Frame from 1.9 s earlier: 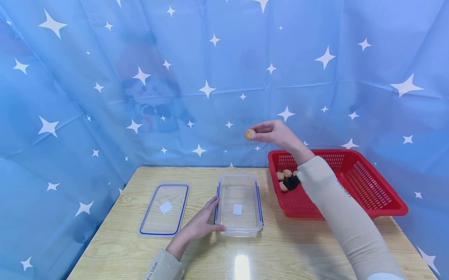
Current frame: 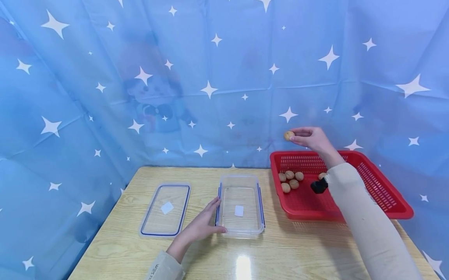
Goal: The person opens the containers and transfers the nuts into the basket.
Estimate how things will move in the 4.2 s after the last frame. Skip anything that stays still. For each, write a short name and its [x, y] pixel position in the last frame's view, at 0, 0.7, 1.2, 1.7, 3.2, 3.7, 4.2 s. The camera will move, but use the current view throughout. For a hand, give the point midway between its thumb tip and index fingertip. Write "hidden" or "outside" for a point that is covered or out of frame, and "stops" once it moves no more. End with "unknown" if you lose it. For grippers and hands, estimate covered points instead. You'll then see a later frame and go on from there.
light brown walnut: [289, 136] [295, 139] [300, 142] [305, 145] [310, 163] [310, 172] [310, 179]
right hand: [296, 134] [303, 138] [307, 140] [312, 143] [319, 162] [318, 171] [317, 178]

